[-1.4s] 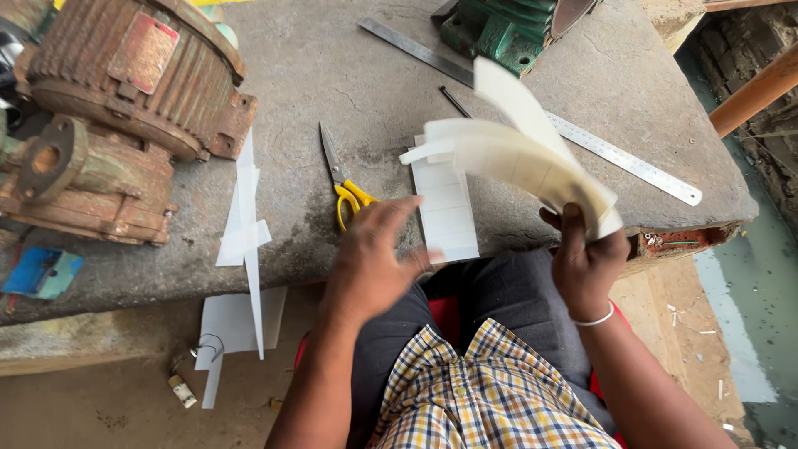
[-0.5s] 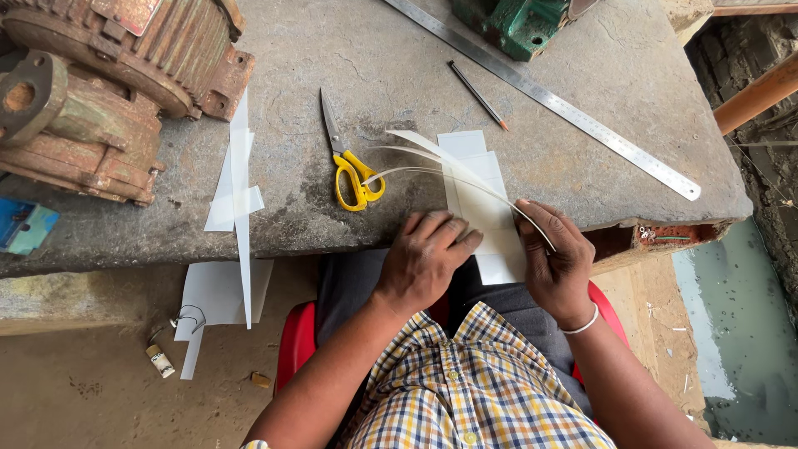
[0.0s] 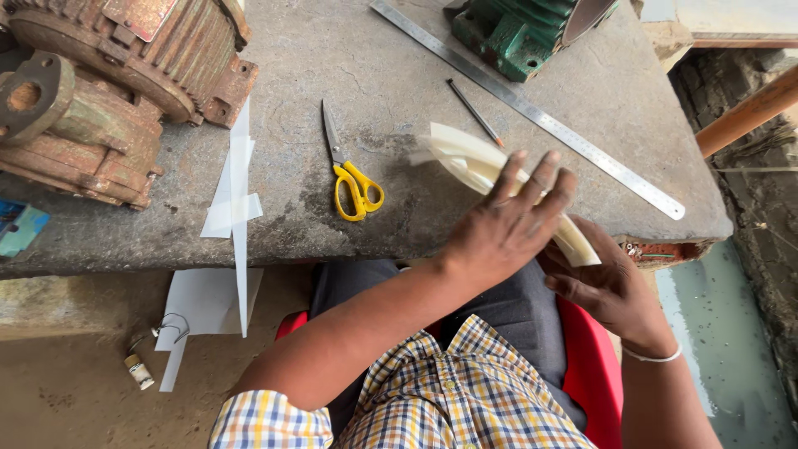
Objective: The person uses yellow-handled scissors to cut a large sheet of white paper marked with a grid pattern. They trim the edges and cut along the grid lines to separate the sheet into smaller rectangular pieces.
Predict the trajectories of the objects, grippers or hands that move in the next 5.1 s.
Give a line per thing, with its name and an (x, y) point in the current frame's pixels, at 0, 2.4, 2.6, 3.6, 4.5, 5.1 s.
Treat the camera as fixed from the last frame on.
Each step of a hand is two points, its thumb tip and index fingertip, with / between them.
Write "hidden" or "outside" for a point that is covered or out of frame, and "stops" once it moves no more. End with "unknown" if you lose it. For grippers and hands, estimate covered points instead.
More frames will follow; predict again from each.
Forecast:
stack of cut white paper sheets: (499, 181) hidden hidden (586, 14) (582, 22) (580, 27)
yellow-handled scissors: (344, 170) (344, 170) (344, 170) (344, 170) (344, 170) (327, 157)
left hand: (535, 227)/(542, 199) (529, 191)/(530, 172) (470, 225)/(468, 196) (319, 252)/(305, 238) (304, 262)/(292, 247) (340, 221)/(324, 206)
right hand: (562, 272)/(565, 223) (395, 205)/(399, 188) (352, 199)/(356, 183) outside (558, 4)/(554, 8) unknown

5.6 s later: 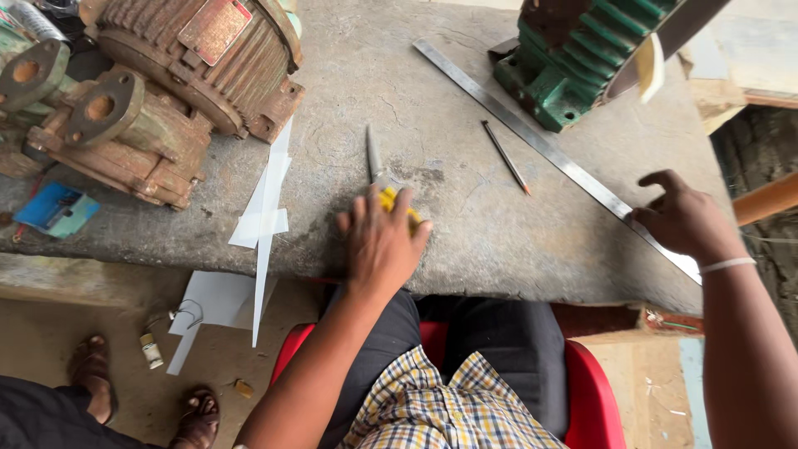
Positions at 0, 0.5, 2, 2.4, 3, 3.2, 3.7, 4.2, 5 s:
yellow-handled scissors: (382, 190) (508, 133) stops
long steel ruler: (561, 162) (562, 170) (400, 267) stops
bunch of white paper offcuts: (264, 218) (264, 218) (317, 199) (311, 261) (459, 325) (433, 340) (4, 227) (66, 152) outside
left hand: (428, 227)/(403, 193) (544, 179)/(541, 145) (317, 268)/(330, 241) (308, 297)/(318, 281) (439, 356)/(435, 318) (429, 355)/(428, 326) outside (78, 199)/(55, 167) (32, 50)/(91, 46)
right hand: (635, 216)/(648, 187) (576, 187)/(591, 162) unknown

